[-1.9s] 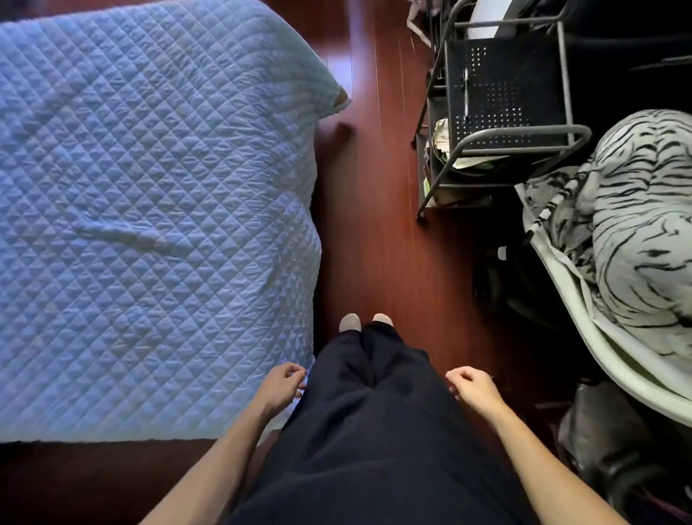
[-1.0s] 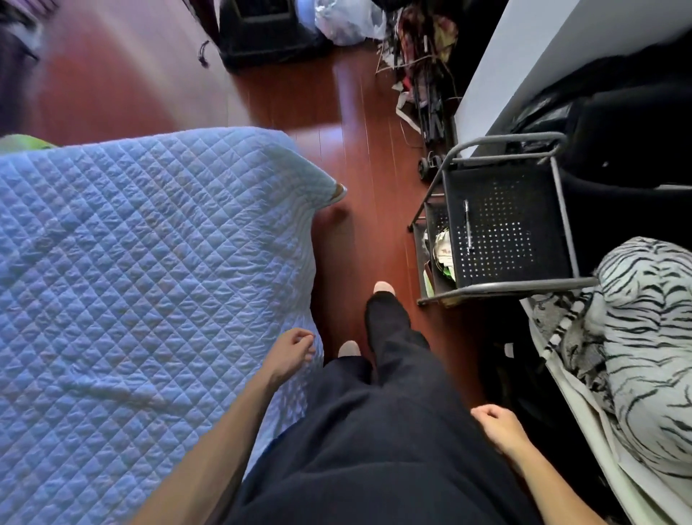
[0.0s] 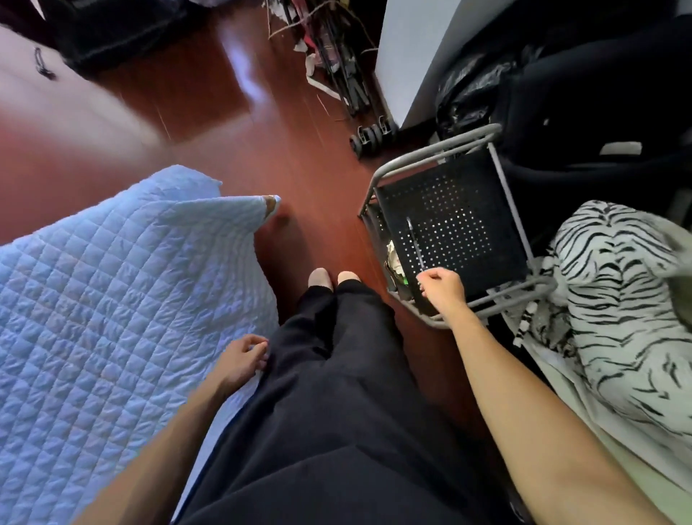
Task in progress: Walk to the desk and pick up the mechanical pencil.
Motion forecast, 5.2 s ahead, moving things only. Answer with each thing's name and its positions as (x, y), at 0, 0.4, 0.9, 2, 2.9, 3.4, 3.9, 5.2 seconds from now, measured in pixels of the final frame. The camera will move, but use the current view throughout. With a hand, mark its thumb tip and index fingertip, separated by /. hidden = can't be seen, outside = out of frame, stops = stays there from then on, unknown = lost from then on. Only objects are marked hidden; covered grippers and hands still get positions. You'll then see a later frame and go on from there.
pen with clear barrel and black grip: (416, 247) (417, 246) (415, 240) (356, 201) (218, 2) outside outside outside
clear pen cap with clip: hidden hidden hidden (336, 167) outside outside outside outside
left hand: (260, 347)/(267, 352) (293, 311)/(296, 316) (315, 307)/(319, 311) (235, 324)/(245, 325) (101, 105)/(108, 102) (59, 85)/(55, 70) outside outside
right hand: (421, 279)/(416, 280) (420, 249)/(423, 250) (411, 240)/(415, 240) (351, 199)/(348, 194) outside outside outside outside

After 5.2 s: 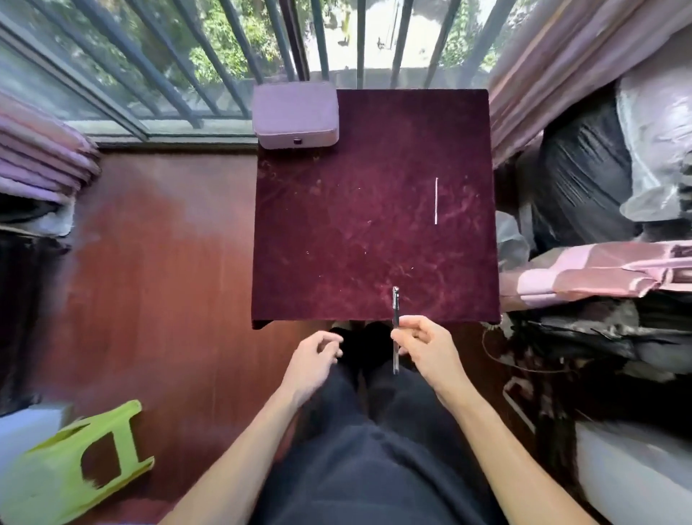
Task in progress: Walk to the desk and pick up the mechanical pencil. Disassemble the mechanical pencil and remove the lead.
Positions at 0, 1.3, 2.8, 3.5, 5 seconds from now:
pen with clear barrel and black grip: (396, 331) (359, 283) (351, 263) (344, 256) (365, 260)
clear pen cap with clip: (396, 299) (364, 272) (354, 206) stops
small metal pen tip cone: hidden hidden (353, 253) (345, 247) (371, 244)
left hand: (333, 348)/(342, 348) (361, 280)/(368, 290) (352, 259)/(360, 263) (345, 253)/(352, 252) (366, 258)/(367, 257)
right hand: (394, 336)/(394, 328) (368, 278)/(365, 278) (356, 204)/(356, 203) (353, 201)/(353, 198) (370, 245)/(370, 249)

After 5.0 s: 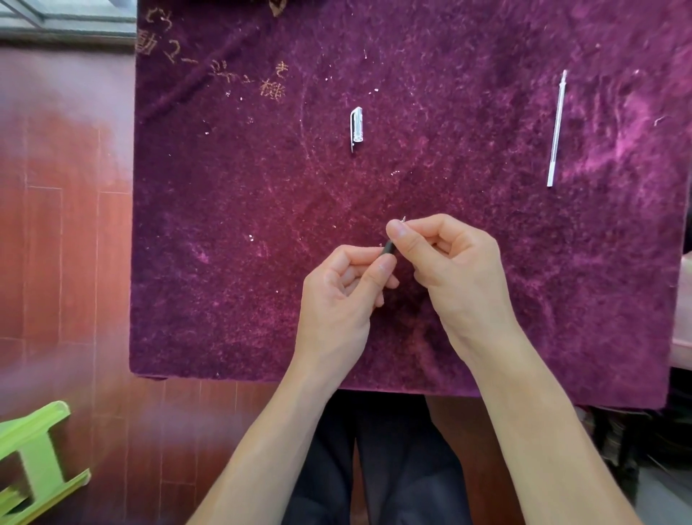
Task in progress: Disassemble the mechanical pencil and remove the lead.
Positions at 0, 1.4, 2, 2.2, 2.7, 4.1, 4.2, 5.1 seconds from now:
pen with clear barrel and black grip: (381, 265) (383, 276) (384, 277) (383, 276) (379, 267) (351, 216) (352, 217) (375, 254)
small metal pen tip cone: (399, 227) (400, 244) (402, 242) (400, 242) (400, 222) (372, 127) stops
thin pen refill: hidden hidden hidden hidden (394, 236) (359, 181) (359, 182) (386, 218)
left hand: (385, 261)/(387, 259) (382, 273)/(392, 278) (382, 274)/(394, 281) (381, 273)/(394, 278) (377, 267)/(385, 268) (350, 212)/(364, 214) (350, 214)/(364, 216) (373, 252)/(386, 253)
right hand: (397, 229)/(396, 240) (404, 236)/(396, 241) (410, 236)/(397, 238) (409, 234)/(397, 237) (409, 217)/(402, 221) (374, 130)/(372, 125) (373, 132)/(373, 126) (418, 220)/(411, 212)

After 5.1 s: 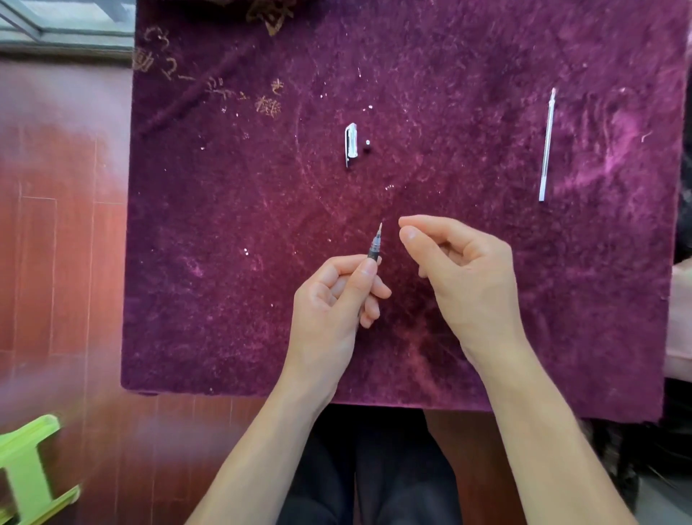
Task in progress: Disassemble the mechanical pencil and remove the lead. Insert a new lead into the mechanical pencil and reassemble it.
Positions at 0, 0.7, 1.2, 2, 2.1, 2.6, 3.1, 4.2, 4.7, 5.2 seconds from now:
pen with clear barrel and black grip: (369, 266) (393, 311) (394, 306) (385, 305) (385, 303) (388, 279) (396, 242) (415, 239) (417, 241) (417, 251)
thin pen refill: (379, 231) (403, 283) (406, 275) (431, 222) (444, 214) (473, 188) (476, 144) stops
left hand: (367, 265)/(380, 265) (394, 309)/(406, 311) (394, 305)/(404, 308) (383, 304)/(396, 312) (382, 303)/(396, 312) (387, 278)/(400, 288) (395, 240)/(410, 249) (416, 236)/(428, 245) (416, 238)/(428, 244) (415, 249)/(429, 255)
right hand: (411, 232)/(405, 224) (415, 285)/(404, 284) (418, 266)/(411, 266) (464, 168)/(460, 171) (476, 158)/(470, 162) (480, 132)/(482, 137) (478, 89)/(476, 97) (563, 87)/(564, 96) (551, 93)/(550, 102) (558, 96)/(543, 117)

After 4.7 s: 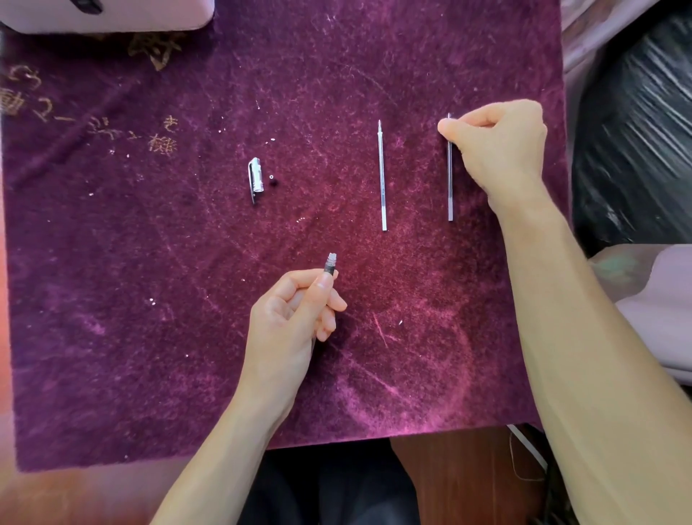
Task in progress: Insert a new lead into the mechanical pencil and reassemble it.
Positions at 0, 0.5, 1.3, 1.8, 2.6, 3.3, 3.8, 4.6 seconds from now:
pen with clear barrel and black grip: (325, 279) (325, 290) (299, 342) (301, 358) (302, 363) (299, 346) (292, 331) (301, 325)
thin pen refill: (450, 168) (436, 175) (363, 273) (370, 285) (358, 288) (321, 296) (307, 297) (316, 293)
left hand: (324, 277)/(338, 281) (323, 288)/(337, 293) (297, 343)/(307, 346) (298, 360)/(306, 363) (298, 367)/(307, 367) (296, 348)/(306, 348) (290, 334)/(300, 334) (298, 328)/(309, 326)
right hand: (445, 122)/(447, 129) (448, 127)/(437, 147) (394, 244)/(386, 244) (402, 261)/(396, 258) (392, 253)/(382, 247) (340, 264)/(333, 268) (317, 290)/(310, 290) (324, 301)/(310, 300)

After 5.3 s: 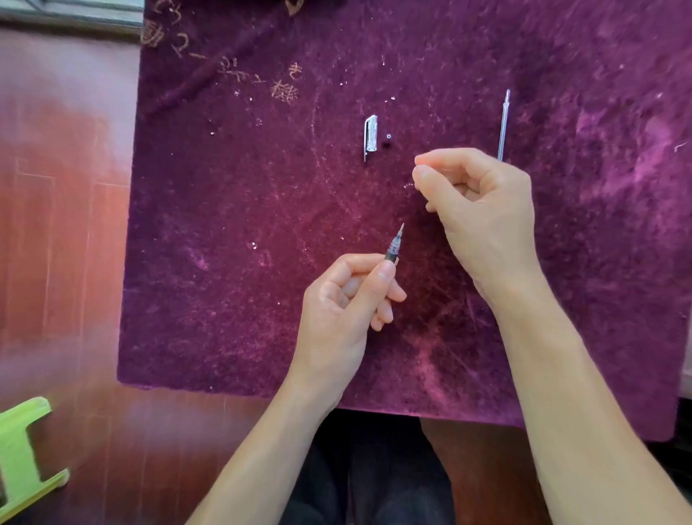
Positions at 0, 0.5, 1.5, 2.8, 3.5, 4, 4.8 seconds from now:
pen with clear barrel and black grip: (387, 266) (361, 260) (405, 277) (403, 305) (400, 296) (385, 294) (332, 265)
small metal pen tip cone: (388, 137) (399, 169) (422, 240) (419, 271) (411, 274) (401, 265) (337, 219)
thin pen refill: (400, 231) (369, 223) hidden hidden hidden hidden hidden
left hand: (385, 266)/(395, 270) (359, 261)/(372, 261) (402, 278)/(412, 284) (404, 299)/(414, 308) (397, 295)/(408, 310) (392, 298)/(393, 299) (332, 268)/(337, 253)
right hand: (424, 171)/(419, 164) (389, 136)/(386, 130) (431, 248)/(424, 231) (412, 274)/(410, 277) (422, 264)/(399, 264) (396, 262)/(397, 282) (373, 134)/(380, 129)

